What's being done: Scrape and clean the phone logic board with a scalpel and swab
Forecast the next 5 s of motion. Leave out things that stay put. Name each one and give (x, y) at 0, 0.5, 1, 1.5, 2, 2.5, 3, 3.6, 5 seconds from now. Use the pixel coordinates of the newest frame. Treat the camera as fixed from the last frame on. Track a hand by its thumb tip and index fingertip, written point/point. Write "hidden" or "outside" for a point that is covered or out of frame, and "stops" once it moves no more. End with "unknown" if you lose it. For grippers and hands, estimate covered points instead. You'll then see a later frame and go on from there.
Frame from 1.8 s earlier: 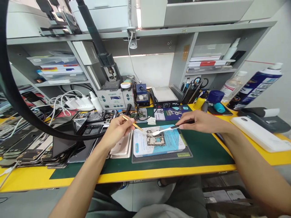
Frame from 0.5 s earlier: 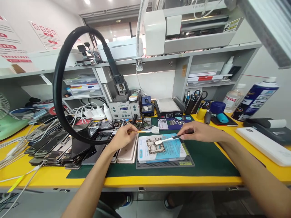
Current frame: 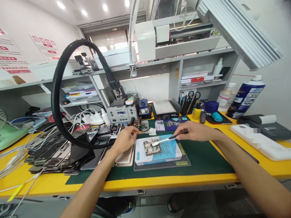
gold-handled scalpel: (140, 133) (138, 135) (133, 141) hidden hidden hidden hidden hidden hidden
white toothbrush with dark grip: (168, 139) (168, 139) (168, 141) (168, 141) (168, 140) (166, 140) (170, 141) (167, 143) (174, 131)
left hand: (140, 134)/(139, 131) (139, 137)/(138, 135) (139, 147)/(141, 138) (144, 157)/(145, 139) (146, 155)/(147, 139) (146, 154)/(148, 137) (147, 154)/(150, 137) (147, 154)/(151, 135) (145, 147)/(149, 136)
right hand: (175, 139)/(174, 139) (176, 139)/(174, 139) (177, 141)/(176, 141) (176, 141)/(176, 141) (176, 140)/(176, 140) (174, 141)/(175, 141) (177, 142)/(178, 143) (175, 143)/(175, 144) (185, 134)/(182, 132)

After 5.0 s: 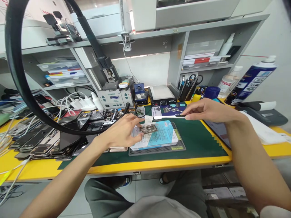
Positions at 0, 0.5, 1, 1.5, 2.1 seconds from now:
white toothbrush with dark grip: (172, 117) (172, 130) (172, 131) (167, 129) (163, 124)
phone logic board: (148, 128) (148, 124) (148, 125) (149, 130) (131, 117)
left hand: (141, 133)/(145, 122) (141, 124)/(143, 121) (141, 128)/(143, 123) (143, 139)/(145, 121) (127, 128)/(124, 108)
right hand: (184, 120)/(180, 118) (183, 129)/(180, 129) (182, 131)/(180, 130) (176, 130)/(176, 129) (172, 128)/(174, 128)

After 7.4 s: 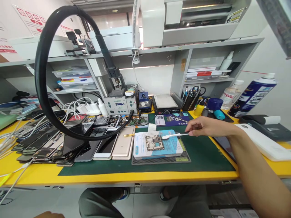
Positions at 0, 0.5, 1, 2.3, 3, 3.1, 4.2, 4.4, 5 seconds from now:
white toothbrush with dark grip: (178, 134) (175, 132) (172, 130) (162, 136) (161, 133) (162, 131) (166, 131) (165, 134) (172, 133)

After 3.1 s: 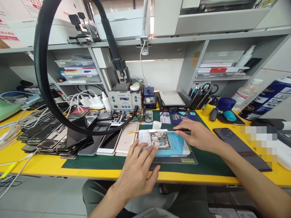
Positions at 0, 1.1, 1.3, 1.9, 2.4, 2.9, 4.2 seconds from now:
white toothbrush with dark grip: (167, 130) (173, 130) (171, 133) (178, 133) (176, 134) (184, 135) (180, 133)
right hand: (176, 132)/(173, 131) (180, 131)/(179, 132) (181, 134)/(180, 135) (186, 133)/(185, 134) (186, 135)/(183, 135) (194, 137)/(192, 136) (190, 137)/(189, 136)

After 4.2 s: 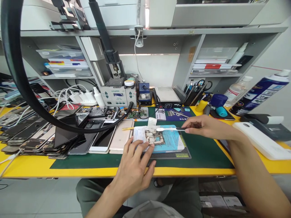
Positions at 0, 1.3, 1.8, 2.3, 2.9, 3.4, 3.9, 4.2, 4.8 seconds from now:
white toothbrush with dark grip: (175, 129) (174, 130) (171, 131) (171, 127) (166, 131) (164, 133) (166, 140) (165, 137) (166, 141)
left hand: (152, 161)/(154, 146) (152, 160)/(155, 147) (152, 160)/(155, 147) (152, 160)/(155, 147) (152, 160)/(155, 146) (151, 161)/(154, 146) (151, 161)/(154, 147) (143, 151)/(147, 136) (143, 146)/(147, 131)
right hand: (184, 132)/(183, 131) (183, 131)/(181, 131) (179, 130)/(177, 130) (178, 129)/(177, 128) (175, 130)/(173, 130) (174, 133)/(171, 133) (175, 138)/(174, 140) (175, 137)/(173, 139) (177, 140)/(174, 141)

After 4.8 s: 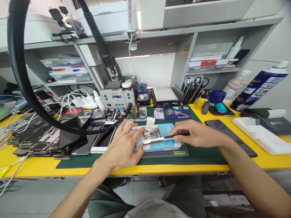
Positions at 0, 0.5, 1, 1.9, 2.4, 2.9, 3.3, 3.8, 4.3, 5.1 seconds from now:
white toothbrush with dark grip: (163, 139) (167, 137) (167, 135) (178, 122) (176, 120) (175, 129) (170, 131) (171, 132) (167, 133) (176, 128)
phone logic board: (152, 135) (154, 133) (153, 133) (150, 131) (149, 125) (151, 133) stops
left hand: (141, 145)/(145, 130) (145, 145)/(148, 129) (149, 142)/(149, 127) (143, 133)/(144, 134) (146, 120)/(144, 120) (146, 126)/(145, 124) (146, 141)/(146, 126) (145, 139)/(146, 124) stops
right hand: (173, 138)/(171, 139) (177, 137)/(174, 136) (178, 135)/(175, 135) (190, 125)/(185, 122) (188, 124)/(184, 121) (186, 131)/(183, 129) (180, 133)/(179, 132) (181, 135)/(183, 135) (177, 135)/(178, 135) (186, 130)/(186, 130)

